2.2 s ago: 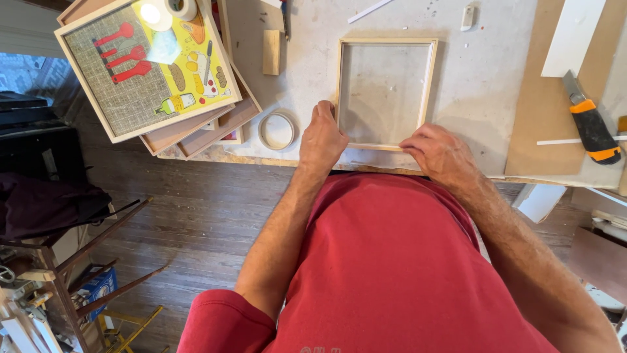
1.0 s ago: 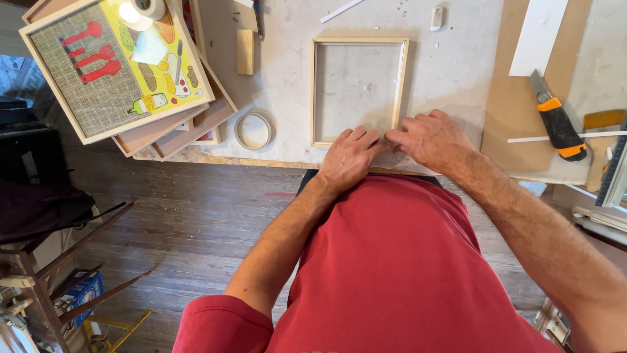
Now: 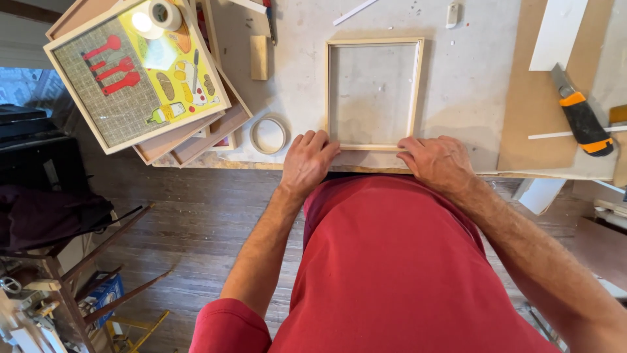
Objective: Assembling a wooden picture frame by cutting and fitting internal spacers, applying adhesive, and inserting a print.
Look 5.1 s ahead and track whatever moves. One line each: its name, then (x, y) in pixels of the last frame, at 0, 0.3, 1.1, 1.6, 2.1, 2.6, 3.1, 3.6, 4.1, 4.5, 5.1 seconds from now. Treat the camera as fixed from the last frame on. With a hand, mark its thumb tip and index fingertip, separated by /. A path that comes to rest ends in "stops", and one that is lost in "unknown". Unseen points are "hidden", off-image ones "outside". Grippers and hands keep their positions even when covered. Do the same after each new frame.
light wooden picture frame with clear pane: (373, 94) (374, 95) (376, 99) (358, 111) (367, 102) stops
thin white spacer strip: (584, 132) (584, 132) (584, 132) (584, 132) (608, 134) (519, 148) (454, 148) (423, 146) (405, 145) (365, 150) (353, 146)
left hand: (342, 149)/(335, 150) (340, 149)/(331, 153) (330, 103)/(324, 99) (344, 165)/(345, 165) (356, 164)/(364, 170) (399, 164)/(399, 146) (370, 147)/(372, 145) (360, 150)/(355, 137) (343, 146)/(345, 139) (311, 145)/(309, 135) (304, 142)/(306, 136)
right hand: (404, 158)/(405, 148) (400, 154)/(406, 153) (411, 130)/(424, 117) (381, 63)/(371, 57) (548, 150)/(550, 136) (526, 117)/(527, 97) (509, 133)/(515, 133) (477, 142)/(482, 143) (464, 140)/(470, 133) (427, 154)/(430, 146) (428, 145)/(423, 142)

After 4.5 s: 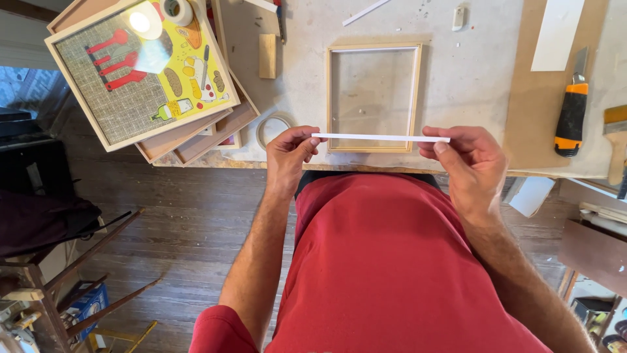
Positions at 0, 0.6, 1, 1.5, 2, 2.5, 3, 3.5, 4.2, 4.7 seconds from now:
thin white spacer strip: (381, 137) (366, 134) (371, 134) (403, 137) (374, 146) (379, 147) (395, 147) (396, 141) (394, 132) (398, 126)
black and orange utility knife: (572, 110) (572, 110) (572, 110) (572, 110) (572, 110) (572, 110) (572, 110) (574, 102) (442, 181) (407, 187)
left hand: (319, 139)/(317, 128) (311, 135)/(313, 129) (320, 137)/(321, 130) (313, 140)/(316, 138) (325, 151)/(325, 141) (330, 151)/(327, 145) (386, 157)/(383, 149) (407, 146)/(406, 148) (403, 147)/(408, 138) (404, 145)/(405, 136)
right hand: (439, 144)/(442, 136) (438, 136)/(433, 133) (451, 124)/(439, 129) (460, 132)/(459, 133) (427, 143)/(424, 142) (426, 148)/(425, 148) (425, 143)/(427, 144) (555, 117)/(596, 100) (433, 183)/(443, 176) (396, 188)/(411, 182)

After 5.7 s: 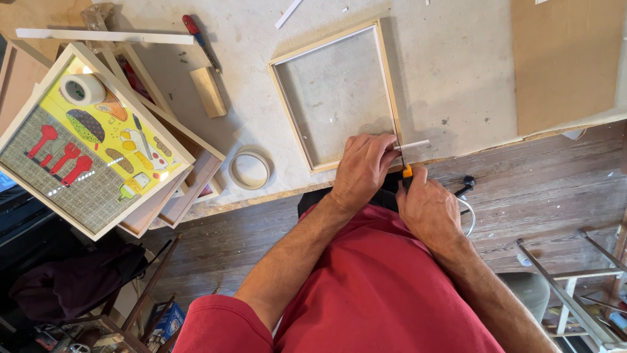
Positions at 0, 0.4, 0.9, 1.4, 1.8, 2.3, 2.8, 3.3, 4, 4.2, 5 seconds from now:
thin white spacer strip: (372, 155) (372, 156) (374, 156) (496, 131) (534, 105) (531, 102) (534, 101) (532, 103) (465, 147) (416, 167) (356, 155)
black and orange utility knife: (409, 181) (408, 181) (410, 182) (502, 167) (537, 148) (531, 152) (531, 152) (530, 155) (604, 66) (616, 45) (616, 45)
left hand: (397, 150)/(393, 141) (397, 150)/(393, 142) (397, 151)/(390, 151) (529, 130)/(511, 136) (565, 100)/(551, 107) (559, 101)/(545, 104) (559, 100)/(547, 104) (562, 99)/(546, 108) (496, 142)/(505, 135) (459, 153)/(469, 142) (325, 184)/(318, 163)
right hand: (401, 189)/(415, 178) (401, 190)/(415, 180) (403, 190)/(418, 182) (491, 176)/(509, 171) (528, 153)/(545, 153) (524, 159)/(539, 160) (526, 159)/(542, 161) (528, 162)/(543, 166) (597, 79)/outside (537, 123)/(542, 88) (401, 145)/(399, 142)

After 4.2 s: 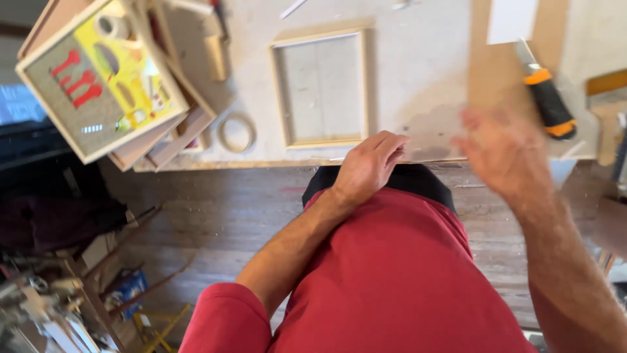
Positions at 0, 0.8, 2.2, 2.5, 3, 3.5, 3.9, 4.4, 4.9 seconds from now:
thin white spacer strip: (364, 157) (322, 142) (310, 154) (310, 155) (313, 154) (321, 152) (322, 150) (328, 151) (338, 147)
left hand: (400, 151)/(407, 142) (289, 156)/(286, 138) (294, 152)/(294, 156) (283, 151)/(281, 149) (282, 152)/(282, 155) (282, 154)/(283, 151) (282, 157)/(284, 152) (289, 159)/(281, 135) (297, 153)/(288, 130)
right hand: (464, 137)/(469, 110) (360, 140)/(357, 136) (318, 157)/(317, 150) (314, 149)/(316, 156) (316, 156)/(317, 160) (308, 159)/(311, 164) (308, 156)/(311, 159) (372, 149)/(374, 136) (378, 143)/(386, 126)

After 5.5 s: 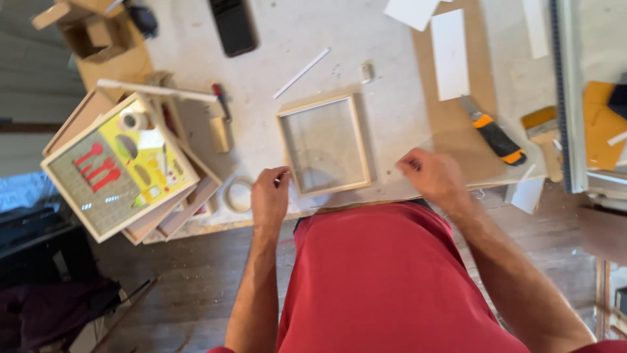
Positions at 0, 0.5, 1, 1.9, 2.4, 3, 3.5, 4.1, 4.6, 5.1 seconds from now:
light wooden picture frame with clear pane: (323, 145) (322, 146) (290, 132) (301, 147) (312, 142) (300, 147) (301, 146) (298, 147) (300, 152) (304, 149)
wide wooden-handled paintbrush: (545, 137) (542, 135) (567, 103) (369, 120) (350, 146) (325, 163) (349, 168) (345, 147) (322, 123) (362, 153)
left hand: (286, 176)/(286, 169) (299, 107)/(306, 107) (241, 135)/(242, 132) (290, 172)/(268, 146) (314, 170)/(287, 140) (282, 166)/(268, 145) (283, 168)/(262, 140) (278, 170)/(262, 142) (278, 173)/(261, 147) (290, 168)/(264, 140)
right hand: (401, 164)/(403, 163) (532, 166)/(555, 161) (577, 132)/(574, 128) (393, 128)/(392, 122) (358, 145)/(355, 145) (360, 152)/(352, 147) (371, 159)/(369, 158) (361, 136)/(368, 132) (354, 107)/(353, 107) (377, 146)/(367, 152)

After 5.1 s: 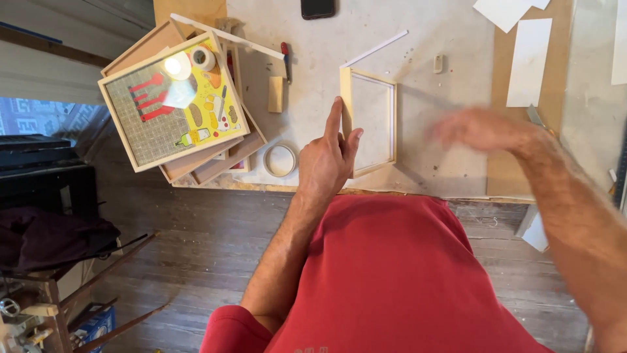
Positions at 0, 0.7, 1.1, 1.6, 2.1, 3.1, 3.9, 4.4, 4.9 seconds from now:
light wooden picture frame with clear pane: (368, 122) (365, 119) (367, 120) (367, 119) (369, 113) (366, 114) (340, 120) (373, 137) (373, 135)
wide wooden-handled paintbrush: (431, 135) (429, 105) (417, 45) (404, 87) (407, 171) (418, 54) (479, 98) (460, 142) (460, 142)
left hand: (358, 134)/(337, 101) (346, 131)/(329, 102) (345, 131)/(333, 103) (342, 131)/(333, 102) (339, 126)/(331, 98) (342, 126)/(329, 98) (301, 102)/(310, 83) (373, 95)/(375, 91) (325, 131)/(320, 113)
right hand: (442, 135)/(426, 140) (452, 108)/(441, 123) (454, 64)/(441, 49) (434, 95)/(418, 89) (435, 151)/(416, 160) (452, 64)/(442, 52) (506, 121)/(502, 112) (463, 177)/(465, 170) (457, 172)/(459, 174)

